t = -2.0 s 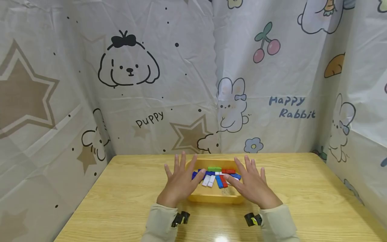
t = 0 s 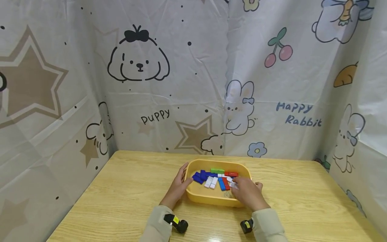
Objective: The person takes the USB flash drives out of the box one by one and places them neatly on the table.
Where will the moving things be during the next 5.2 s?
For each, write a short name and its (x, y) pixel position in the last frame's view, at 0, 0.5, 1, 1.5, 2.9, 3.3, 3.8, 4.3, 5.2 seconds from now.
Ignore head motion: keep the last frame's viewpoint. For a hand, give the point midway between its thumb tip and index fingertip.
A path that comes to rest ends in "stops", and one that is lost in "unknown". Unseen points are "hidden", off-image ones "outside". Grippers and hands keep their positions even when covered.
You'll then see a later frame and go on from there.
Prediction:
white rectangular USB flash drive: (233, 184) (233, 185) (232, 187) (231, 182) (248, 197) (247, 217) (245, 217) (244, 225) (244, 226)
right hand: (227, 183) (228, 187) (227, 190) (222, 182) (242, 188) (239, 205) (238, 205) (237, 212) (236, 212)

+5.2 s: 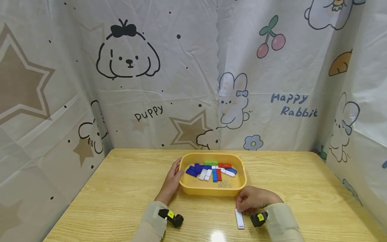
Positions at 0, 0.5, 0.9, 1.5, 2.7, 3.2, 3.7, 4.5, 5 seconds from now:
white rounded USB flash drive: (228, 172) (228, 172) (228, 172) (225, 173) (226, 175) (223, 175) (222, 171) (234, 168) (235, 178)
right hand: (231, 206) (230, 183) (219, 172) (221, 176) (219, 177) (222, 176) (219, 172) (229, 167) (227, 177)

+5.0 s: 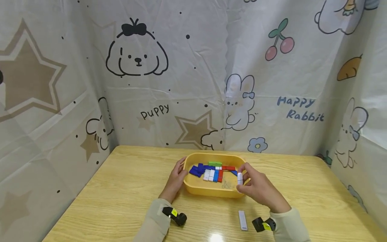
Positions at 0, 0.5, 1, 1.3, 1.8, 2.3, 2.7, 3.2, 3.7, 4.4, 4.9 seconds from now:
white rounded USB flash drive: (240, 179) (234, 202) (234, 219) (233, 219) (232, 220) (229, 217) (230, 217) (229, 218) (232, 220) stops
right hand: (231, 178) (226, 193) (226, 206) (224, 205) (225, 208) (223, 209) (223, 209) (223, 209) (221, 210) (221, 200) (225, 175)

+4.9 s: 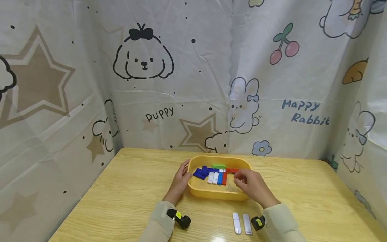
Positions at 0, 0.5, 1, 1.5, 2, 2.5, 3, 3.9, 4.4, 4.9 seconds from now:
red USB flash drive: (232, 171) (232, 171) (230, 171) (229, 172) (231, 174) (230, 177) (229, 173) (233, 195) (227, 213) (225, 220)
right hand: (229, 178) (227, 171) (226, 172) (227, 175) (225, 172) (226, 176) (224, 173) (224, 195) (220, 212) (217, 213)

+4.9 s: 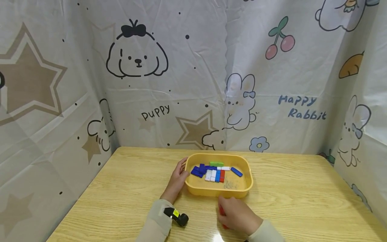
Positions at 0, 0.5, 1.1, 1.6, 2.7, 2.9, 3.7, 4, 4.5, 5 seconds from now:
blue rounded USB flash drive: (236, 172) (236, 172) (236, 172) hidden (234, 171) (234, 171) (233, 169) (236, 165) (253, 184) (261, 208)
right hand: (215, 210) (215, 210) (212, 203) (225, 174) (228, 169) (228, 170) (226, 169) (228, 164) (242, 178) (249, 201)

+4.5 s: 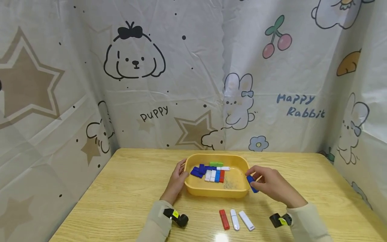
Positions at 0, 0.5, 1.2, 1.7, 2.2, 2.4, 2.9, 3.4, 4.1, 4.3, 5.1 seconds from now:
blue rounded USB flash drive: (252, 184) (260, 207) (256, 216) (256, 217) stops
right hand: (241, 178) (249, 200) (245, 208) (246, 208) (246, 207) (246, 204) (241, 186) (222, 174) (216, 175) stops

